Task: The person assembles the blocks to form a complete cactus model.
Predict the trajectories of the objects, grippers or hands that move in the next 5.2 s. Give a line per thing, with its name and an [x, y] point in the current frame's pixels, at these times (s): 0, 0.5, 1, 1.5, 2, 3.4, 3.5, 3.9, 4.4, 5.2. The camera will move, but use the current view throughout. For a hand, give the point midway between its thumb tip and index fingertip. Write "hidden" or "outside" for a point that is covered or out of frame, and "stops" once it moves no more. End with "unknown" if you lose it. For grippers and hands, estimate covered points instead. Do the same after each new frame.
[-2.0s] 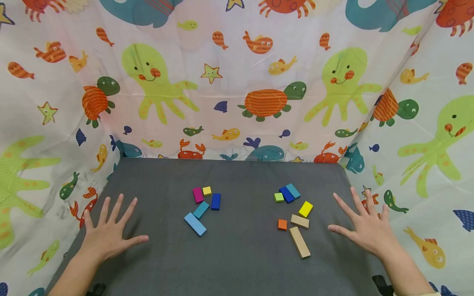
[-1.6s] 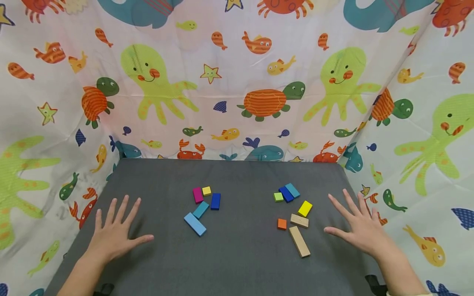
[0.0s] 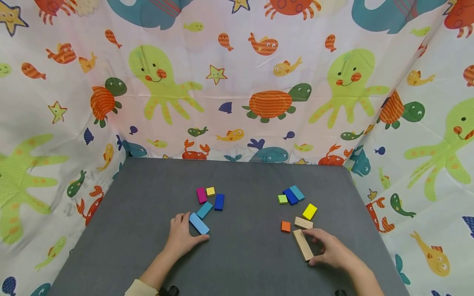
long light blue block: [199, 224] [198, 226] [215, 229] [233, 233] [243, 238] [247, 242] stops
long natural wood block: [303, 245] [303, 245] [303, 245] [303, 245] [302, 245] [278, 218] [275, 216] [262, 212] [252, 212] [248, 213]
left hand: [201, 222] [201, 224] [218, 227] [237, 232] [247, 237] [248, 242] stops
right hand: [305, 245] [302, 244] [301, 244] [301, 244] [300, 244] [277, 216] [274, 215] [263, 210] [252, 210] [247, 211]

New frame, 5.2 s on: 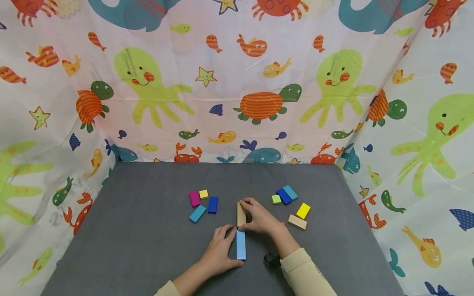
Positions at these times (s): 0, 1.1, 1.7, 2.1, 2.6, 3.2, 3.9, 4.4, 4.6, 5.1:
small orange cube: [280, 226] [280, 226] [280, 226] [280, 226] [280, 226] [280, 226] [275, 222] [266, 210] [262, 207] [253, 200]
left hand: [243, 244] [244, 239] [246, 232] stops
right hand: [241, 212] [241, 210] [253, 205] [267, 203] [279, 215] [281, 226] [276, 221] [267, 209] [262, 205] [253, 199]

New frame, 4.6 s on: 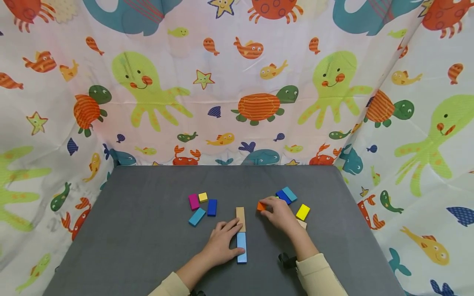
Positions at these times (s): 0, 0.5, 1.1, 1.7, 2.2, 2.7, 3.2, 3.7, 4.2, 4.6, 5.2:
small orange cube: [261, 207] [253, 201] [243, 200] [239, 202] stops
short natural wood block: [302, 224] [302, 224] [302, 224] [302, 224] [302, 224] [302, 224] [302, 224] [302, 224] [302, 224] [297, 223] [290, 220]
right hand: [261, 206] [253, 200] [244, 199] [241, 201] [240, 201] [244, 200] [256, 202] [272, 209] [290, 217] [294, 222] [290, 219]

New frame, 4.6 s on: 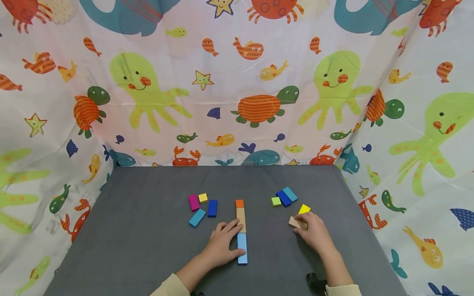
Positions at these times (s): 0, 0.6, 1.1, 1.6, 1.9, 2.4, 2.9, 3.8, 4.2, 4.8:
short natural wood block: [298, 224] [291, 220] [274, 215] [261, 214] [257, 214] stops
right hand: [295, 223] [291, 220] [273, 215] [259, 213] [256, 213] [252, 213] [252, 209] [273, 206] [280, 205] [294, 206]

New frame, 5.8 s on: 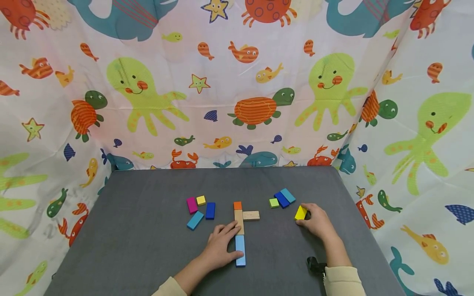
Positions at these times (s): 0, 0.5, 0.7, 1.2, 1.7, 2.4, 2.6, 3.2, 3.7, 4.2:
yellow rectangular block: [301, 213] [291, 207] [285, 205] [270, 202] [260, 202] [256, 203] stops
right hand: [300, 212] [290, 206] [284, 204] [270, 200] [260, 200] [256, 202] [256, 202] [255, 201] [271, 192] [284, 193]

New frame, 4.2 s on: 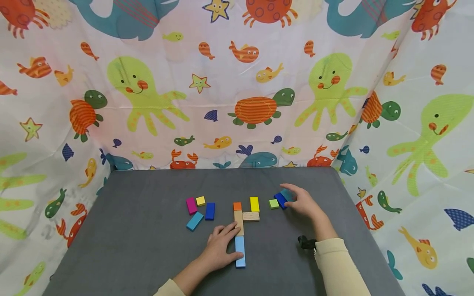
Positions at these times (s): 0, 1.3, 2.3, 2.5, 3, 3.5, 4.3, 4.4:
teal rectangular block: [287, 195] [290, 192] [269, 188] [265, 187] [257, 187] [254, 188] stops
right hand: [284, 193] [290, 190] [269, 186] [265, 185] [257, 186] [255, 186] stops

